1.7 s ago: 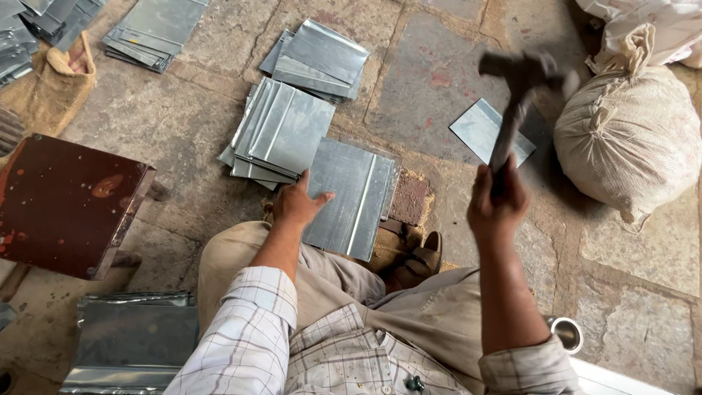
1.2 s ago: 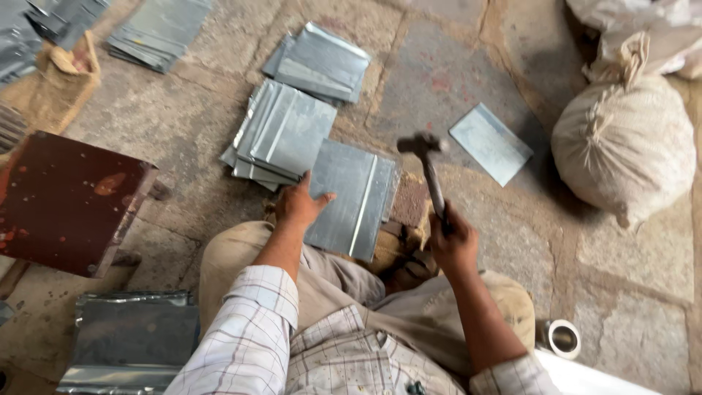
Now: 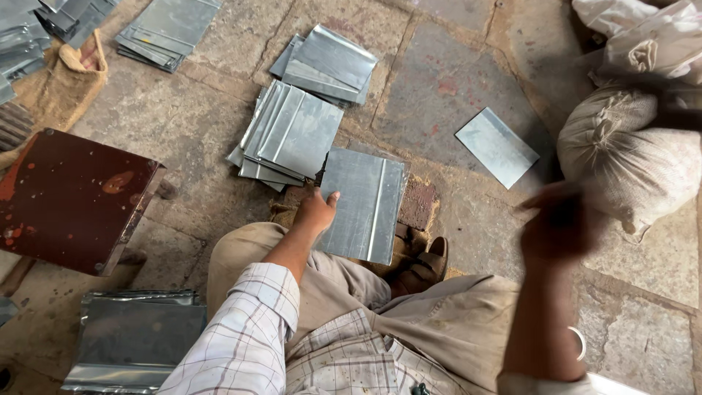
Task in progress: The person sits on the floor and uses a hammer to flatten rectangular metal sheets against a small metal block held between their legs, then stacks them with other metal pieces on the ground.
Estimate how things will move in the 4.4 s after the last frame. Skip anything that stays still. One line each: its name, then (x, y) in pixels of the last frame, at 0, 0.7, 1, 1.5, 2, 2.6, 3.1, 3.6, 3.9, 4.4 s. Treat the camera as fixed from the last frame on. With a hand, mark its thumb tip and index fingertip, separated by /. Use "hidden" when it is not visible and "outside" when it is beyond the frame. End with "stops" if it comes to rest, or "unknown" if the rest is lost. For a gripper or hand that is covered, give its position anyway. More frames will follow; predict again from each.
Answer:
dark metal hammer: (620, 132) (480, 113) (540, 154) (546, 72) (432, 159) (411, 188) (634, 175) (542, 104) (541, 205) (562, 96)
rectangular galvanized sheet with ridge: (360, 205) (365, 205) (365, 205) (364, 200) (366, 199) (365, 200) (368, 198) (367, 194) (368, 194) (365, 188)
left hand: (335, 193)/(316, 190) (340, 192)/(324, 194) (341, 191)/(326, 197) (342, 188)/(326, 194) (343, 188)/(327, 194) (342, 186)/(327, 195) (344, 186)/(329, 195) (344, 183)/(329, 191) (343, 181)/(329, 189) (338, 177)/(329, 189)
right hand: (583, 213)/(559, 197) (472, 159)/(472, 160) (467, 186)/(466, 182) (503, 146)/(506, 140) (440, 199)/(450, 191) (425, 223)/(426, 214) (521, 200)/(534, 182) (537, 176)/(530, 161) (470, 213)/(483, 198) (531, 176)/(525, 172)

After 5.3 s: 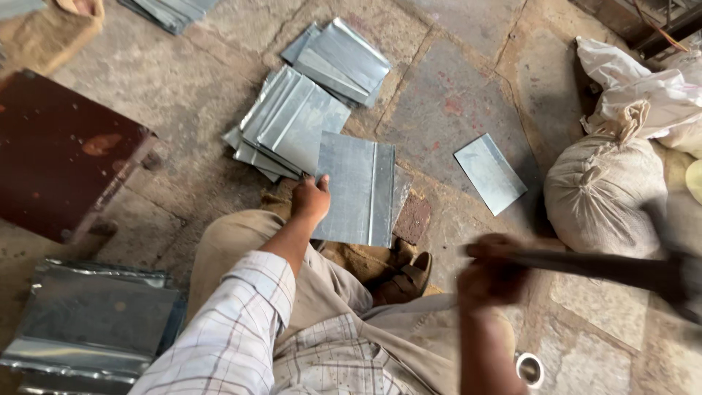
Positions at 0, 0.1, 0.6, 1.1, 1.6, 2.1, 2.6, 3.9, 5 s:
dark metal hammer: (609, 269) (442, 215) (633, 215) (432, 187) (396, 216) (633, 248) (463, 172) (397, 214) (595, 265)
rectangular galvanized sheet with ridge: (353, 189) (354, 191) (352, 188) (350, 187) (349, 180) (345, 176) (340, 173) (334, 166) (334, 165)
left hand: (326, 176)/(317, 185) (325, 176)/(317, 186) (322, 175)/(316, 187) (318, 173)/(315, 184) (316, 169)/(314, 182) (322, 171)/(307, 176) (317, 170)/(307, 179) (307, 164)/(300, 175) (307, 163)/(301, 174)
right hand: (493, 258)/(497, 250) (425, 257)/(427, 245) (559, 233)/(578, 228) (437, 234)/(445, 234) (410, 257)/(414, 248) (529, 255)/(537, 244) (454, 232)/(459, 226) (408, 257)/(417, 240) (508, 276)/(500, 256)

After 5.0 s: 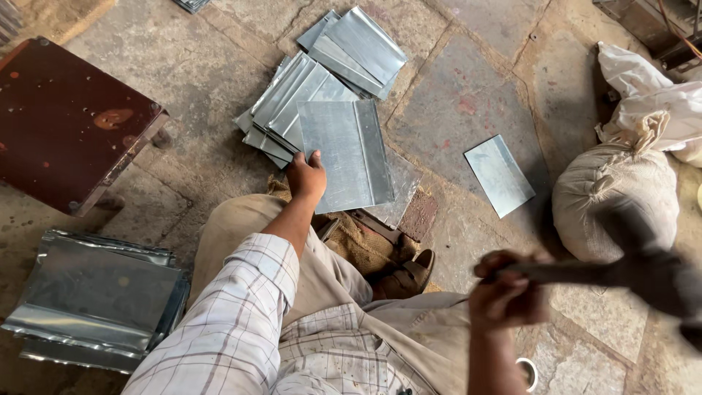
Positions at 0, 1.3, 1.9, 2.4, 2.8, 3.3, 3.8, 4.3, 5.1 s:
dark metal hammer: (603, 274) (563, 175) (427, 182) (394, 216) (479, 218) (449, 225) (626, 296) (497, 153) (590, 179)
rectangular galvanized sheet with ridge: (344, 155) (345, 162) (345, 165) (346, 160) (348, 165) (357, 177) (357, 204) stops
left hand: (318, 150)/(311, 161) (318, 154)/(308, 165) (317, 156)/(307, 164) (320, 154)/(310, 163) (320, 155)/(310, 165) (331, 165)/(320, 169) (332, 183)/(318, 182) stops
right hand: (514, 278)/(507, 257) (517, 240)/(512, 234) (435, 232)/(443, 222) (402, 252)/(409, 235) (440, 256)/(449, 244) (443, 273)/(456, 261) (507, 246)/(518, 239) (478, 214)/(497, 200) (519, 229)/(523, 221)

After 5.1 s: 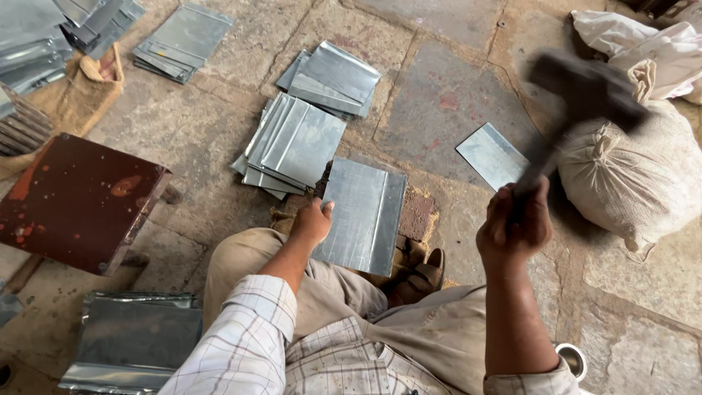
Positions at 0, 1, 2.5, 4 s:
dark metal hammer: (557, 134) (414, 189) (427, 238) (603, 205)
rectangular galvanized sheet with ridge: (360, 216) (358, 216) (366, 215) (347, 173)
left hand: (331, 201)/(321, 205) (330, 202)/(321, 207) (347, 197)/(333, 208) (335, 179)/(315, 183)
right hand: (504, 199)/(505, 191) (425, 222)/(430, 212) (423, 255)/(423, 254) (575, 233)/(557, 206)

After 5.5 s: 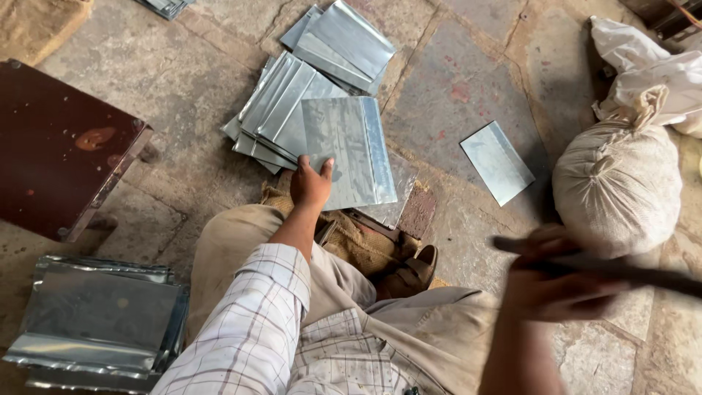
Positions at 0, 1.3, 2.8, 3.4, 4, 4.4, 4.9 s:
dark metal hammer: (636, 274) (652, 265) (596, 304) (633, 289) (666, 214) (406, 209) (589, 310)
rectangular galvanized sheet with ridge: (348, 153) (352, 158) (354, 167) (350, 170) (350, 172) (350, 169) (349, 178)
left hand: (332, 161)/(311, 159) (335, 165)/(312, 163) (333, 171)/(310, 166) (329, 174)/(307, 168) (328, 177)/(307, 166) (333, 176)/(303, 161) (332, 182)/(304, 165)
right hand: (559, 262)/(549, 246) (589, 262)/(583, 258) (470, 260)/(472, 251) (600, 300)/(586, 270) (602, 257)/(595, 243) (413, 240)/(415, 234) (526, 286)/(525, 269)

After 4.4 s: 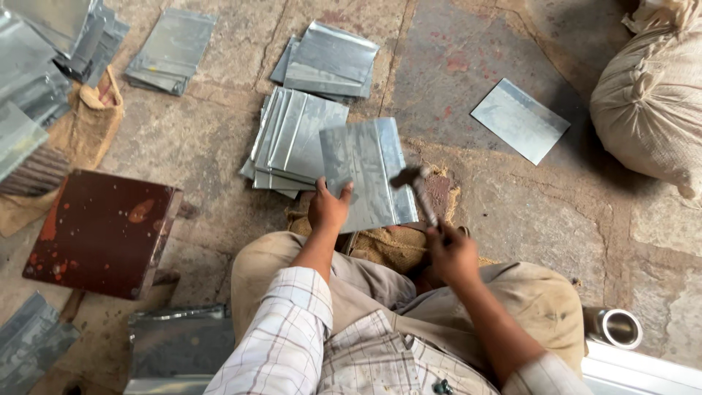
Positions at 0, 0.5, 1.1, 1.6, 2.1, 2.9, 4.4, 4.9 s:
dark metal hammer: (421, 199) (618, 259) (655, 193) (457, 137) (409, 201) (425, 176) (457, 120) (402, 183)
rectangular galvanized sheet with ridge: (367, 174) (369, 183) (368, 187) (368, 189) (367, 191) (366, 196) (365, 207) (367, 205)
left hand: (351, 186)/(324, 180) (352, 192)/(326, 183) (352, 196)/(326, 185) (352, 196)/(322, 184) (351, 200)/(322, 187) (349, 204)/(318, 176) (348, 215)/(317, 185) (349, 215)/(317, 183)
right hand: (436, 227)/(437, 221) (541, 247)/(535, 230) (594, 216)/(611, 183) (473, 188)/(476, 181) (429, 226)/(434, 209) (433, 210)/(436, 204) (463, 173)/(470, 171) (423, 212)/(425, 195)

